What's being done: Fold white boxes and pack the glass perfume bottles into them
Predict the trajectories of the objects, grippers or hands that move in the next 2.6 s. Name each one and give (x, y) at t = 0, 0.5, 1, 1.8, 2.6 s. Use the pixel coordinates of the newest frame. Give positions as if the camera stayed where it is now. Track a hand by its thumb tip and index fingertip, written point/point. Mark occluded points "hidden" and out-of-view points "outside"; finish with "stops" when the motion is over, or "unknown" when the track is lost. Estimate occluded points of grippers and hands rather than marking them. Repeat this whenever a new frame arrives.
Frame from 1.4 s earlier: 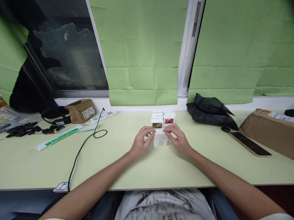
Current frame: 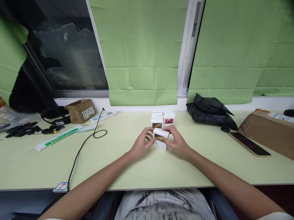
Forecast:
white perfume box with yellow picture: (160, 139) (165, 135) (171, 128) (170, 127) (169, 125)
left hand: (155, 138)/(154, 131) (156, 140)/(157, 137) (154, 138)/(155, 136) (151, 137)/(155, 132) (152, 138)/(154, 131)
right hand: (165, 139)/(163, 131) (169, 135)/(167, 127) (175, 129)/(174, 121) (173, 130)/(178, 121) (169, 131)/(168, 131)

